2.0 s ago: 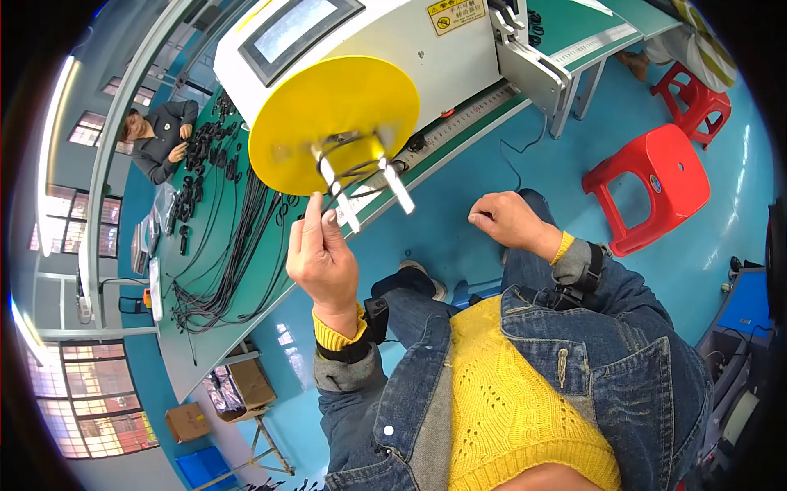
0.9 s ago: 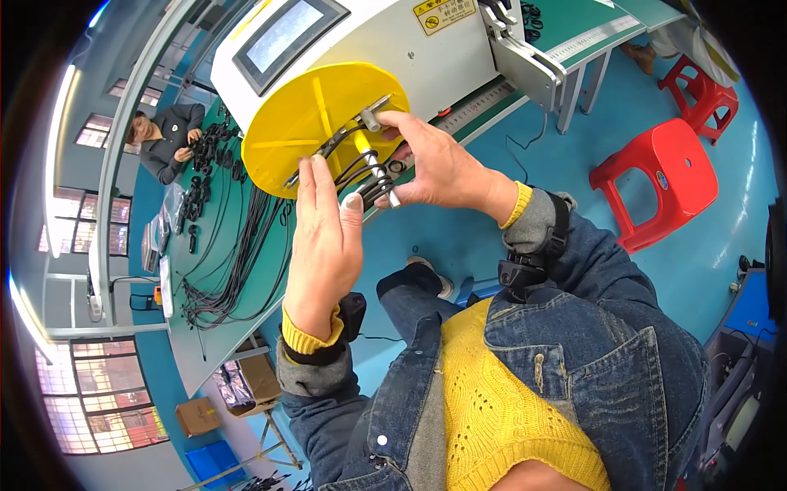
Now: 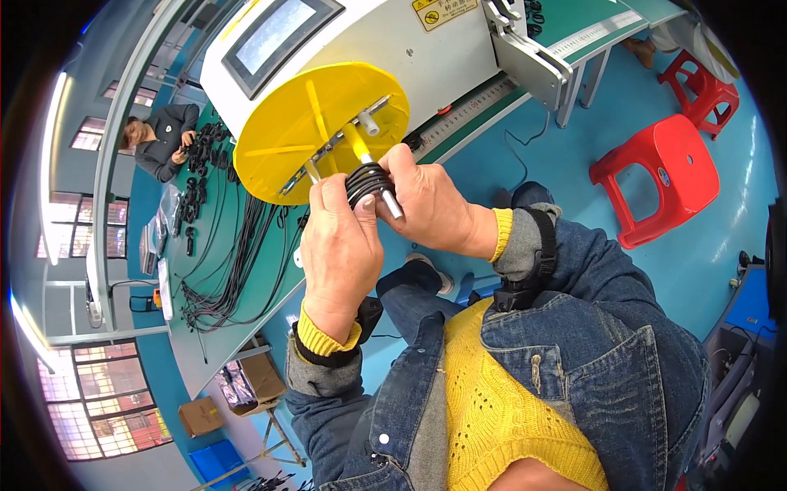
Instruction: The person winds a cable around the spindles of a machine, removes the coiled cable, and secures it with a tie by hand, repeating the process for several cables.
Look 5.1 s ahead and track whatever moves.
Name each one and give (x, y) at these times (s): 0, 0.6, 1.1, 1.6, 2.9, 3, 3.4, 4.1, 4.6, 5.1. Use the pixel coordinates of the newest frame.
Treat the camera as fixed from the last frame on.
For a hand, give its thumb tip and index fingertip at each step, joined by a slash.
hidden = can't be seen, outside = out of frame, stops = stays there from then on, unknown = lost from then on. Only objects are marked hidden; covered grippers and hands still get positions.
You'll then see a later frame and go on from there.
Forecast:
black cable: (366, 183) (374, 197) (433, 259) (442, 279) (450, 289) (447, 291) (447, 298) (384, 219) (371, 191) (368, 194)
left hand: (367, 196)/(347, 182) (369, 210)/(355, 203) (431, 273)/(421, 252) (464, 279)/(465, 280) (464, 301)/(472, 304) (460, 304)/(470, 306) (466, 305)/(465, 307) (407, 212)/(410, 217) (388, 177)/(397, 182) (386, 178)/(391, 184)
right hand: (367, 202)/(386, 172) (377, 209)/(391, 182) (440, 255)/(443, 238) (452, 263)/(454, 256) (454, 281)/(452, 278) (454, 283)/(453, 282) (451, 285)/(451, 277) (407, 166)/(401, 160) (401, 175)/(392, 166) (399, 171)/(398, 167)

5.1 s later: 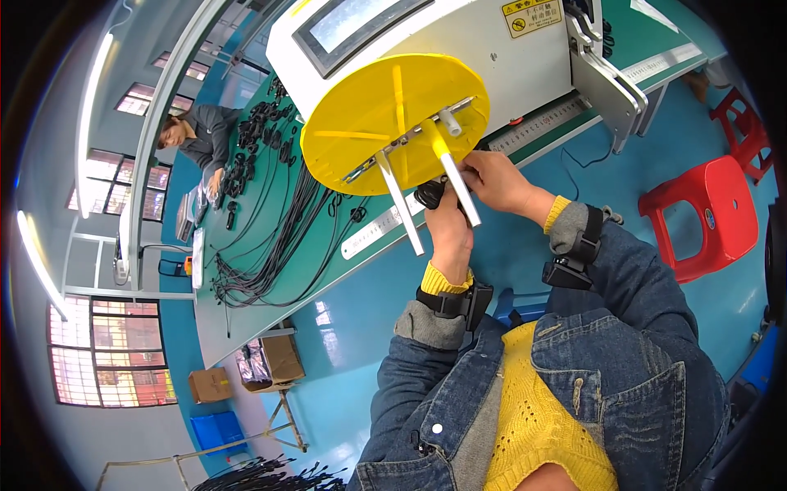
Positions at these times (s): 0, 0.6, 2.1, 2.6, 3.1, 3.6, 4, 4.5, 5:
black cable: (429, 194) (421, 198) (426, 276) (454, 264) (422, 277) (452, 293) (473, 306) (448, 301) (461, 294)
small black band tie: hidden (459, 163) hidden (480, 254) (461, 287) (474, 278) hidden hidden hidden
left hand: (450, 181)/(454, 188) (447, 185)/(451, 190) (443, 267)/(449, 275) (479, 262)/(479, 270) (446, 274)/(450, 280) (474, 294)/(477, 298) (493, 305)/(494, 295) (477, 319)/(479, 287) (491, 302)/(483, 291)
right hand: (465, 175)/(464, 172) (461, 167)/(458, 166) (450, 267)/(441, 259) (484, 258)/(486, 258) (474, 298)/(468, 306) (475, 290)/(453, 271) (485, 324)/(450, 299) (489, 287)/(483, 285) (434, 295)/(463, 285)

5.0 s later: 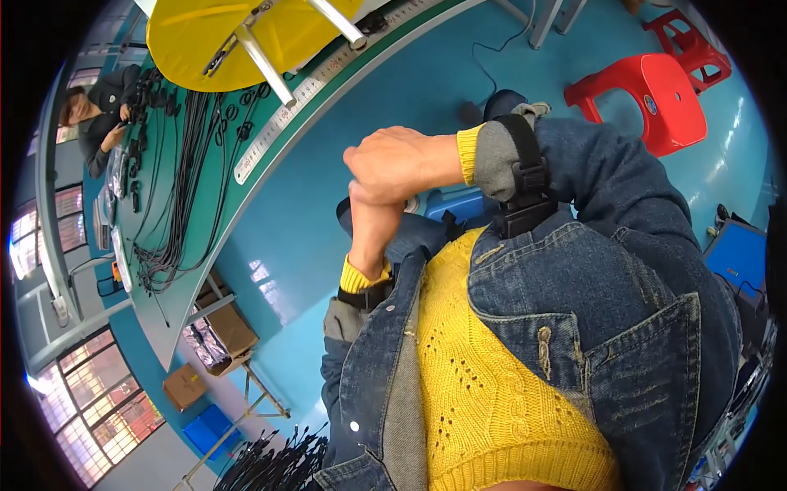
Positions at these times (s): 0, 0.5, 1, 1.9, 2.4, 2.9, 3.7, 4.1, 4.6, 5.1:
black cable: (377, 185) (390, 178) (391, 187) (146, 181) hidden hidden hidden hidden hidden hidden
black cable: hidden hidden hidden hidden (203, 183) (180, 196) (284, 246) (309, 178) (242, 63) (233, 69)
left hand: (416, 189)/(404, 182) (388, 179)/(393, 175) (407, 187)/(412, 179) (167, 188)/(181, 183) (230, 118)/(226, 124) (176, 116)/(178, 117) (322, 215)/(317, 196) (371, 124)/(362, 99) (271, 43)/(265, 37) (252, 43)/(249, 39)
right hand: (344, 190)/(378, 175) (363, 154)/(398, 159) (370, 178)/(395, 174) (385, 187)/(412, 194) (404, 182)/(423, 180) (413, 185)/(427, 180) (433, 133)/(413, 88) (450, 64)/(423, 12) (363, 27)/(372, 11) (377, 22)/(403, 27)

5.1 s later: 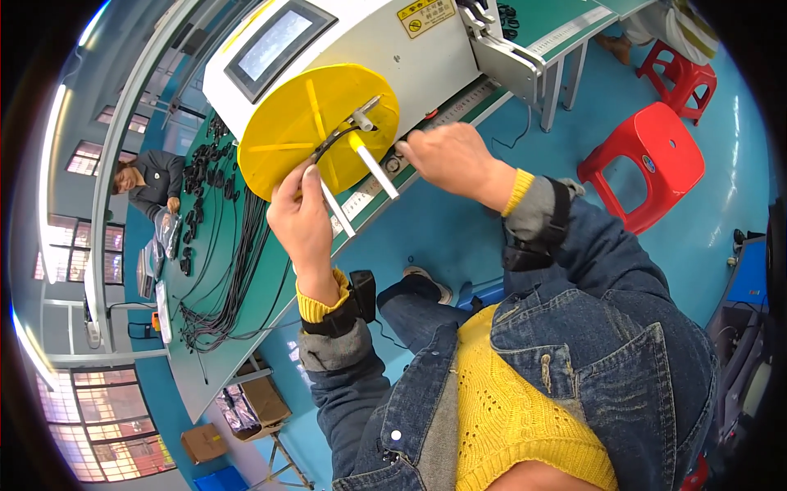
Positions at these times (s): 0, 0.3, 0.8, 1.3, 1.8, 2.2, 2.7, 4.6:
black cable: (301, 190) (308, 200) (323, 186) (351, 191) (359, 175) (364, 176) (364, 173) (450, 298)
left hand: (315, 171)/(312, 165) (313, 194)/(311, 185) (318, 207)/(307, 193) (339, 223)/(323, 200) (348, 192)/(307, 171) (354, 189)/(317, 163) (366, 184)/(351, 188) (463, 285)/(469, 295)
right hand: (407, 154)/(427, 155) (468, 210)/(484, 210) (478, 230)/(489, 228) (469, 227)/(478, 223) (385, 191)/(388, 150) (381, 197)/(371, 119) (371, 184)/(379, 156) (456, 279)/(450, 274)

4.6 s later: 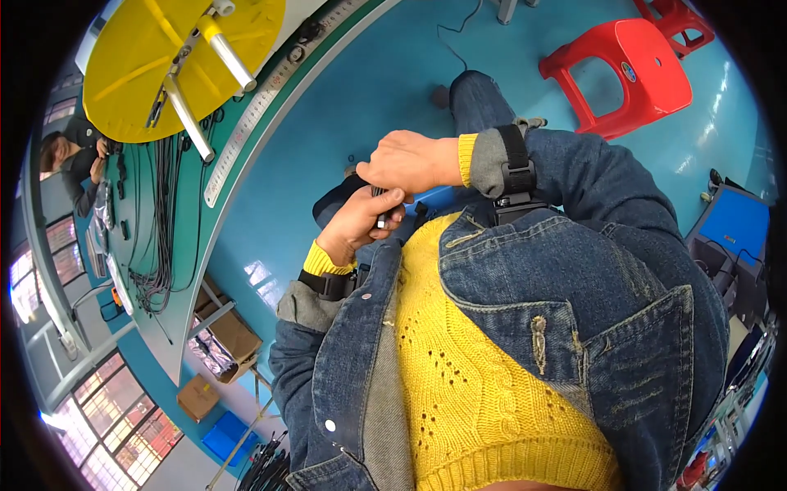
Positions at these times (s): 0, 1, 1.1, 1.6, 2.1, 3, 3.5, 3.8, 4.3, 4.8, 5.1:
black cable: (381, 205) (364, 196) (348, 189) (293, 175) (330, 176) (321, 196) (374, 209) hidden hidden hidden hidden
black cable: (199, 215) (199, 215) (199, 215) (199, 215) (199, 215) (199, 215) (199, 215) (199, 215) (190, 240) (137, 241) (157, 199)
small black band tie: (296, 54) (296, 54) (296, 54) (311, 124) (368, 193) (324, 204) hidden hidden hidden hidden hidden
left hand: (393, 188)/(405, 199) (388, 206)/(389, 203) (375, 197)/(375, 194) (321, 161)/(323, 155) (351, 175)/(355, 172) (340, 213)/(348, 177) (379, 213)/(381, 209) (117, 218)/(127, 211) (201, 133)/(201, 136) (145, 200)/(138, 194) (182, 158)/(173, 150)
right hand: (388, 181)/(380, 175) (373, 186)/(354, 177) (359, 165)/(338, 157) (311, 112)/(319, 124) (384, 196)/(377, 205) (352, 144)/(361, 149) (358, 198)/(377, 193) (388, 196)/(405, 196) (404, 186)/(412, 186) (324, 126)/(300, 86) (217, 103)/(160, 86)

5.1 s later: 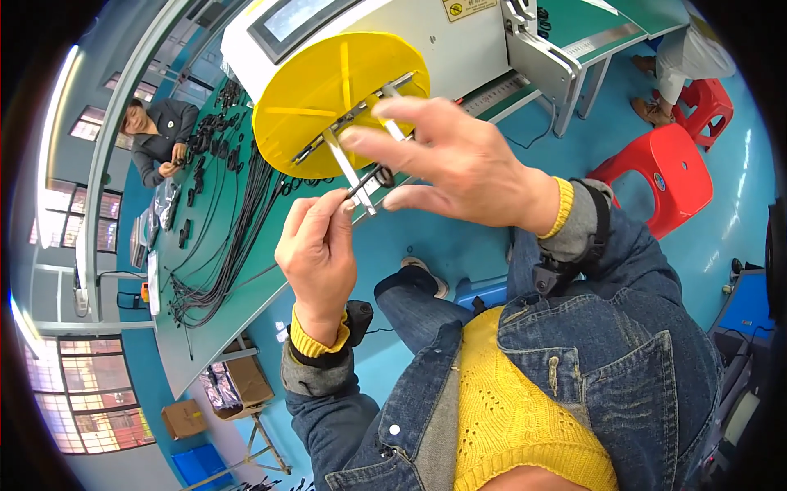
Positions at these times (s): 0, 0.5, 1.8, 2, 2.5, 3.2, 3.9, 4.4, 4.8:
black cable: (320, 225) (331, 178) (323, 161) (325, 162) (316, 172) (360, 162) (391, 151) (396, 146) (396, 145)
left hand: (341, 202)/(337, 193) (341, 175)/(336, 167) (332, 157)/(328, 151) (330, 156)/(327, 149) (324, 171)/(320, 162) (342, 203)/(330, 179) (368, 174)/(335, 142) (373, 161)/(345, 126) (387, 163)/(370, 154)
right hand: (399, 176)/(372, 143) (465, 109)/(459, 97) (405, 116)/(406, 109) (421, 112)/(423, 108) (491, 188)/(493, 186) (488, 207)/(490, 207) (403, 170)/(411, 117) (392, 177)/(397, 93) (391, 167)/(400, 125)

